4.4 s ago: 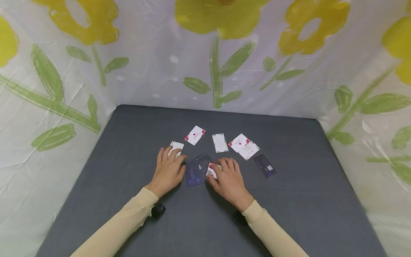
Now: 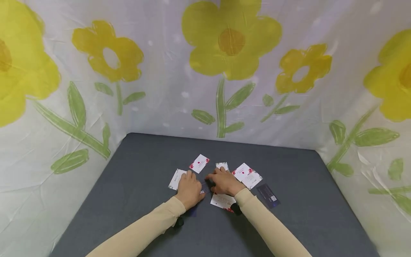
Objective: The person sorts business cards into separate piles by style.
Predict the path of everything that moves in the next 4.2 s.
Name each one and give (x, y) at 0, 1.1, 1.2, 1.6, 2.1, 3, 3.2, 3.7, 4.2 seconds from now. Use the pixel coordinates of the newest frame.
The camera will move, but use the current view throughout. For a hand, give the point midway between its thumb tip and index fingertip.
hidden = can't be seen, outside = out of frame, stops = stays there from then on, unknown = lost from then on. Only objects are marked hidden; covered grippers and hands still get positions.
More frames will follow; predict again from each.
dark blue business card with QR code: (207, 184) (192, 184) (188, 191) (186, 207) stops
left hand: (196, 191) (180, 180) (176, 185) (172, 199) (172, 198) (171, 197) (171, 197) (172, 195) (180, 186)
right hand: (205, 183) (200, 180) (197, 187) (195, 203) (194, 202) (194, 201) (194, 201) (194, 201) (201, 196)

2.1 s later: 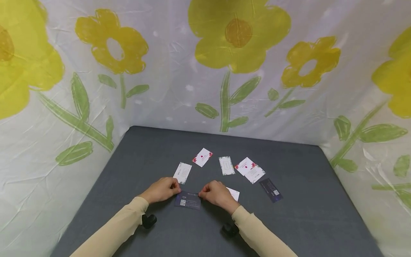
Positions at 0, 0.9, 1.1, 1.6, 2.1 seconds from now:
left hand: (176, 191) (175, 191) (175, 191) (175, 188) (183, 180)
right hand: (197, 196) (197, 195) (197, 195) (197, 195) (204, 190)

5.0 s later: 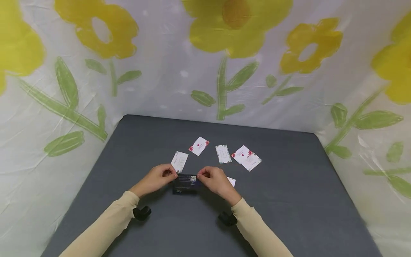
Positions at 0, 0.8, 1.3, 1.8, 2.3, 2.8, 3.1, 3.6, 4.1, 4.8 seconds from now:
dark blue business card with QR code: (186, 181) (185, 188) (185, 186) (184, 187) (183, 189) (184, 188) stops
white business card with green leaf pattern: (179, 161) (179, 161) (179, 161) (179, 161) (179, 161) (179, 161) (179, 161) (180, 164) (180, 162) (197, 159)
left hand: (173, 176) (171, 180) (172, 177) (175, 176) (174, 185) (175, 181) (171, 166) (174, 168) (173, 165) (185, 159)
right hand: (195, 176) (192, 181) (193, 181) (191, 182) (188, 189) (188, 188) (189, 168) (175, 160) (179, 157) (199, 155)

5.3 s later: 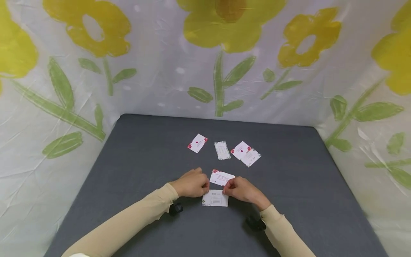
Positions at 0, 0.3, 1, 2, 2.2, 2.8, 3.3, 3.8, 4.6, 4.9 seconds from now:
white business card with green leaf pattern: (215, 198) (216, 191) stops
white business card with green leaf border: (222, 150) (222, 150) (222, 150) (222, 150) (222, 150) (222, 150) (224, 150) (220, 148) (216, 151) (221, 160)
left hand: (202, 191) (203, 185) (202, 183) (202, 178) (203, 177) (212, 155) (220, 145) (214, 143) (204, 146) (206, 155)
right hand: (221, 192) (221, 185) (220, 185) (221, 183) (221, 183) (228, 155) (221, 156) (221, 154) (222, 151) (226, 154)

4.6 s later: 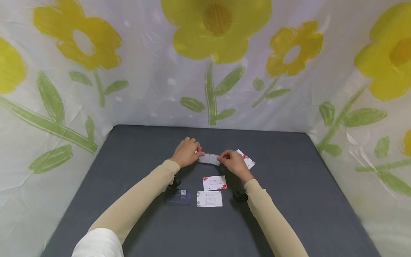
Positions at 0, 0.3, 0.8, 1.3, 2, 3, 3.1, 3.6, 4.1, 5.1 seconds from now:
white business card with green leaf border: (209, 159) (213, 168) (215, 192) (210, 199) (210, 199) (216, 200) stops
left hand: (198, 154) (199, 164) (198, 186) (194, 192) (193, 192) (202, 186) (210, 181) (237, 175) (236, 172) (234, 168)
right hand: (215, 159) (220, 162) (221, 186) (217, 192) (218, 192) (223, 183) (231, 174) (245, 172) (245, 168) (248, 167)

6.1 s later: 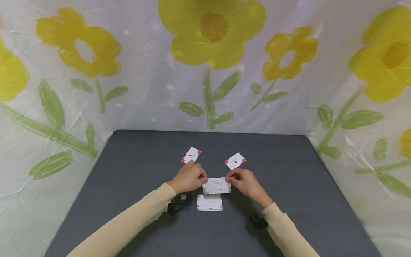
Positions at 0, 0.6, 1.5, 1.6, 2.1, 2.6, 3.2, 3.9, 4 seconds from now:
white business card with green leaf pattern: (216, 186) (210, 202) stops
white business card with red flowers: (212, 180) (212, 180) (212, 180) (212, 180) (212, 180) (212, 180) (218, 182) (224, 173) (225, 172)
left hand: (202, 181) (194, 197) (192, 195) (192, 195) (193, 195) (198, 190) (202, 183) (205, 174) (206, 173)
right hand: (223, 179) (215, 195) (214, 196) (215, 195) (215, 194) (216, 192) (217, 183) (221, 173) (224, 172)

